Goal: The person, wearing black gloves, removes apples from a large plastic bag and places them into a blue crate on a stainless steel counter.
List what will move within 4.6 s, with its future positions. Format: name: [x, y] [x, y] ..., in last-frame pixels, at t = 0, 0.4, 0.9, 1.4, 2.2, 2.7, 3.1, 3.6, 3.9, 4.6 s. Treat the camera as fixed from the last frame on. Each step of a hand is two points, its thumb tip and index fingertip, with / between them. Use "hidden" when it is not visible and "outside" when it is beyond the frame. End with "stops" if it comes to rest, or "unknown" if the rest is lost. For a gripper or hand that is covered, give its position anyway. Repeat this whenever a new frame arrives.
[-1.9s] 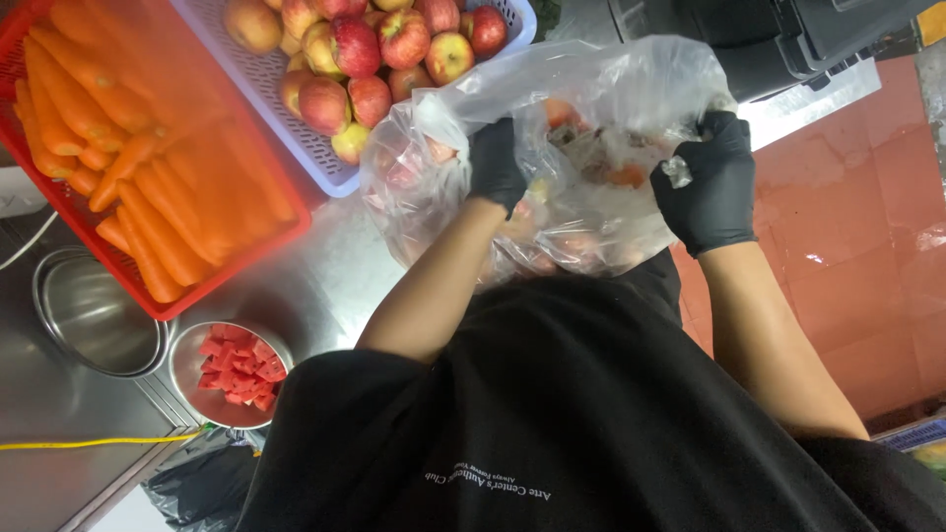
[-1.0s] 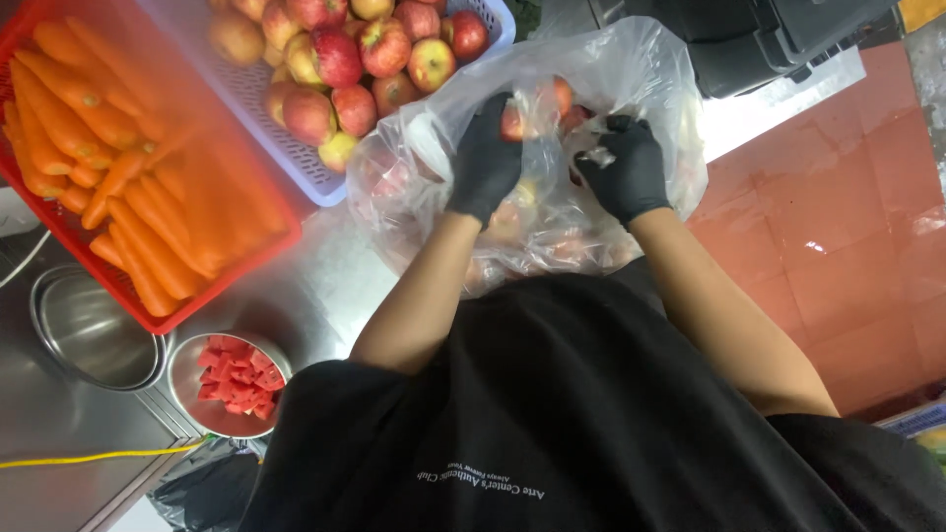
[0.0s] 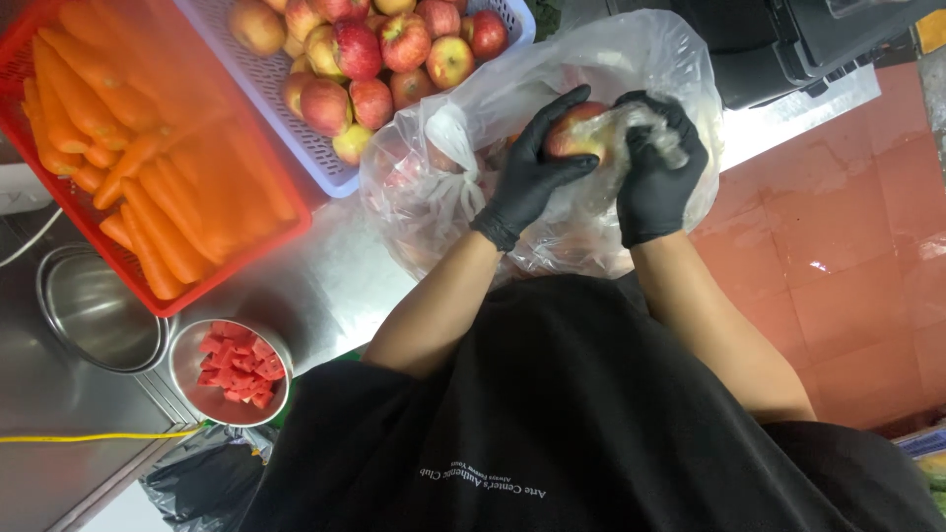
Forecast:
red and yellow apple: [578, 134] [531, 113] [560, 151] [555, 160] [523, 172] [307, 71] [317, 62] [270, 55] stops
small orange-red apple: hidden hidden hidden hidden hidden [515, 143] [539, 139] [573, 134] [538, 172] [297, 23]
crumpled clear plastic wrap: [650, 136] [605, 166] [618, 161] [645, 153] [721, 123] [565, 167] [576, 168] [596, 169] [600, 176] [500, 139]
left hand: [595, 168]/[580, 94] [511, 134]/[512, 74] [564, 153]/[563, 115] [536, 157]/[554, 138] [492, 149]/[529, 127] [337, 64]/[308, 43] [320, 41]/[285, 18] [573, 154]/[561, 115] [530, 165]/[540, 151] [422, 89]/[405, 63]
right hand: [638, 129]/[639, 100] [572, 169]/[579, 154] [589, 176]/[595, 158] [617, 150]/[627, 145] [708, 124]/[707, 116] [570, 160]/[562, 117] [524, 135]/[526, 128] [557, 183]/[587, 108] [586, 193]/[592, 152] [494, 146]/[508, 128]

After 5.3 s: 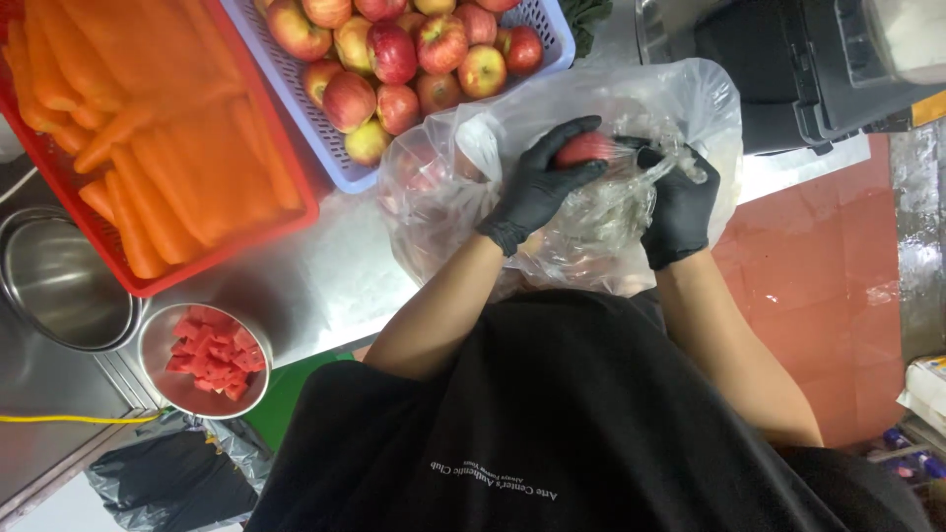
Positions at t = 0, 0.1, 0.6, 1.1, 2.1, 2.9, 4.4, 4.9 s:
red apple: [584, 151] [576, 145] [584, 161] [590, 171] [542, 179] [561, 188] hidden hidden
pinkish red apple: hidden hidden hidden hidden hidden [668, 151] [589, 145] [572, 145]
crumpled clear plastic wrap: [661, 160] [665, 160] [638, 176] [642, 196] [620, 169] [630, 236] [608, 153] [603, 154]
left hand: [601, 174]/[593, 122] [600, 163]/[591, 116] [608, 173]/[595, 131] [617, 170]/[616, 148] [569, 160]/[582, 129] [563, 183]/[561, 156] outside outside
right hand: [641, 160]/[640, 140] [645, 160]/[647, 141] [619, 190]/[628, 151] [642, 194]/[659, 163] [629, 173]/[637, 145] [630, 225]/[627, 198] [584, 149]/[605, 133] [578, 152]/[584, 137]

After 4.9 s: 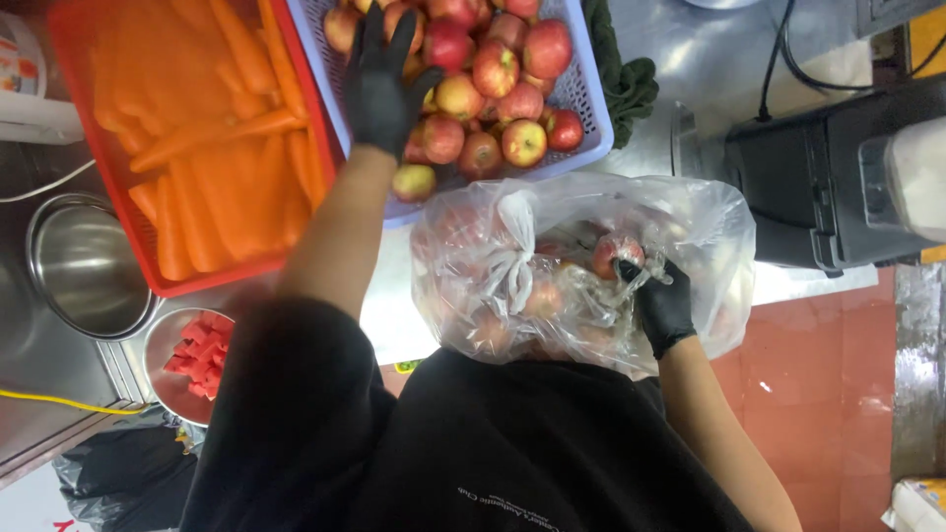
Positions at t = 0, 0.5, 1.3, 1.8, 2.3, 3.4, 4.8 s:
pinkish red apple: [616, 257] [617, 249] [641, 258] [617, 254] [621, 263] [628, 290] [590, 274]
crumpled clear plastic wrap: [645, 272] [644, 261] [688, 285] [691, 274] [668, 313] [691, 327] [719, 293]
left hand: [448, 75]/[416, 8] [436, 36]/outside [655, 281]/[648, 226] [625, 255]/[632, 237] [646, 279]/[621, 245] [623, 318]/[623, 262] [629, 298]/[612, 257]
right hand: [622, 266]/[628, 250] [621, 257]/[628, 244] [678, 275]/[673, 255] [706, 249]/[683, 239] [642, 305]/[654, 302] [658, 322]/[672, 315] [736, 276]/[725, 267]

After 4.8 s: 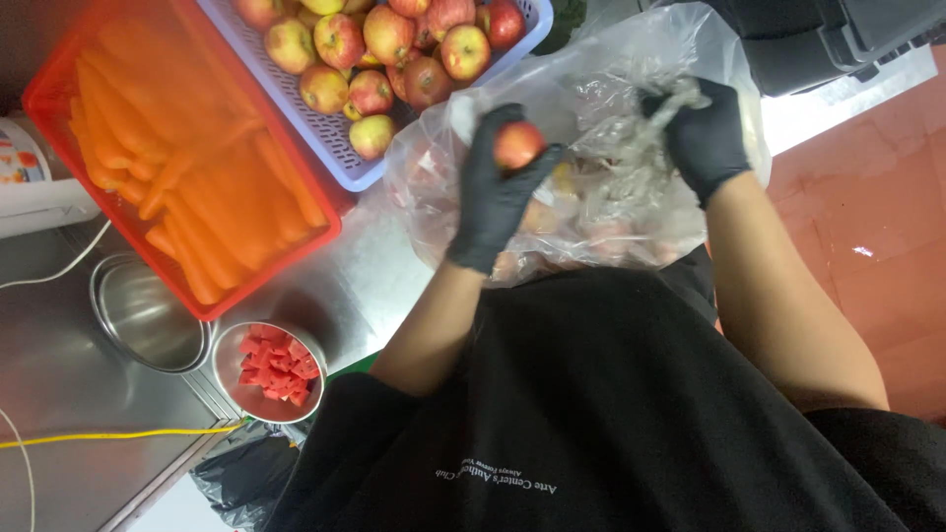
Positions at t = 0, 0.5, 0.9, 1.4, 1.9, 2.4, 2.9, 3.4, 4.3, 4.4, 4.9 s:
large clear plastic bag: [579, 152] [579, 152] [579, 152] [579, 166] [580, 154] [556, 161] [517, 189] [478, 199] stops
pinkish red apple: [517, 146] [317, 54] [386, 92] [386, 92] [386, 92] [386, 92] hidden hidden hidden hidden hidden
left hand: [552, 149]/[516, 110] [347, 46]/[302, 24] [565, 144]/[568, 119] [580, 125]/[572, 113] [594, 252]/[560, 197] [541, 274]/[520, 254] [513, 237]/[518, 223] [510, 199]/[487, 183] [507, 204]/[465, 186] [503, 202]/[469, 185] [471, 214]/[479, 192]
right hand: [669, 92]/[657, 88] [536, 149]/[551, 101] [552, 113]/[555, 98] [620, 157]/[620, 143] [608, 147]/[609, 88] [568, 168]/[577, 163] [523, 195]/[508, 180] [512, 176]/[509, 158] [519, 190]/[513, 182] [526, 156]/[520, 155] [511, 160]/[504, 159]

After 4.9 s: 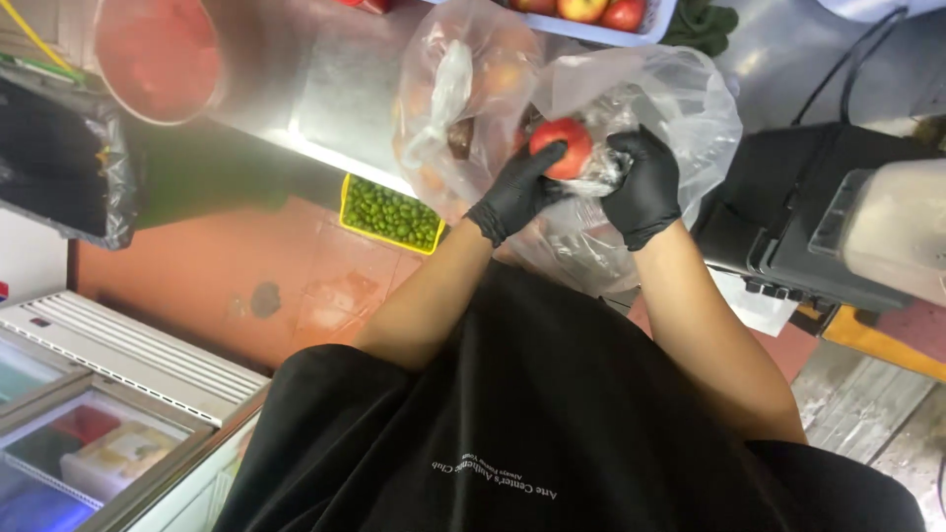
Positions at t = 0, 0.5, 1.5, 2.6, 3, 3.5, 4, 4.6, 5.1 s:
red and yellow apple: [560, 148] [570, 152] outside hidden hidden hidden hidden hidden hidden
red and orange apple: hidden hidden hidden [624, 133] [609, 88] [638, 115] [634, 136] [583, 200] outside
yellow apple with red blush: hidden hidden hidden hidden [583, 158] [583, 158] [583, 158] [583, 158] [610, 156]
left hand: [555, 150]/[572, 141] [547, 141]/[556, 138] outside [641, 138]/[650, 109] [631, 64]/[634, 61] [621, 71]/[652, 92] [623, 110]/[647, 108] [589, 218]/[625, 178] outside
right hand: [625, 144]/[621, 138] [575, 187]/[586, 177] [542, 119]/[557, 106] [684, 151]/[686, 143] [623, 156]/[640, 141] [587, 191]/[598, 172] [604, 190]/[625, 190] [742, 204]/[733, 196] [551, 153]/[581, 138]

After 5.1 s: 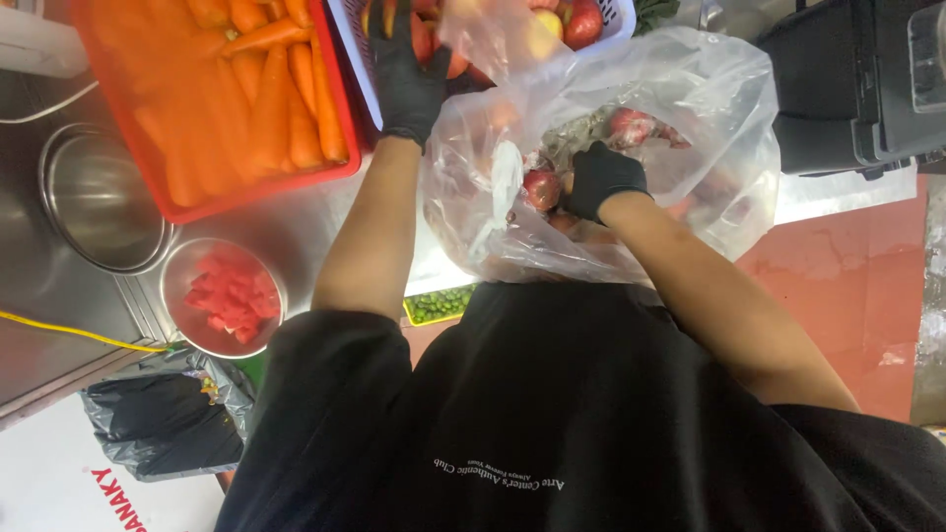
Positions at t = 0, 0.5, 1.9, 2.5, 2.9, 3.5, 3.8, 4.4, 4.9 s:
large clear plastic bag: [600, 160] [600, 160] [600, 160] [600, 160] [600, 160] [600, 160] [600, 160] [633, 174] [627, 165]
red and orange apple: [387, 21] [420, 44] [420, 44] [420, 44] [420, 44] [420, 44] [420, 44] [420, 44] hidden
yellow apple with red blush: [613, 174] [636, 158] [628, 148] [629, 151] [633, 147] [647, 195] [602, 165] [543, 164] outside
left hand: [435, 45]/outside [627, 169]/[623, 123] [652, 163]/[641, 118] [646, 159]/[637, 114] [656, 156]/[641, 117] [634, 206]/[647, 150] [627, 153]/[620, 128] [563, 157]/[556, 121] outside
right hand: [562, 199]/[580, 172] [664, 144]/[650, 130] [691, 144]/[685, 143] [683, 136]/[676, 143] [709, 126]/[703, 127] [712, 103]/[709, 118] [656, 157]/[680, 153] [602, 187]/[609, 170] [546, 199]/[576, 172]

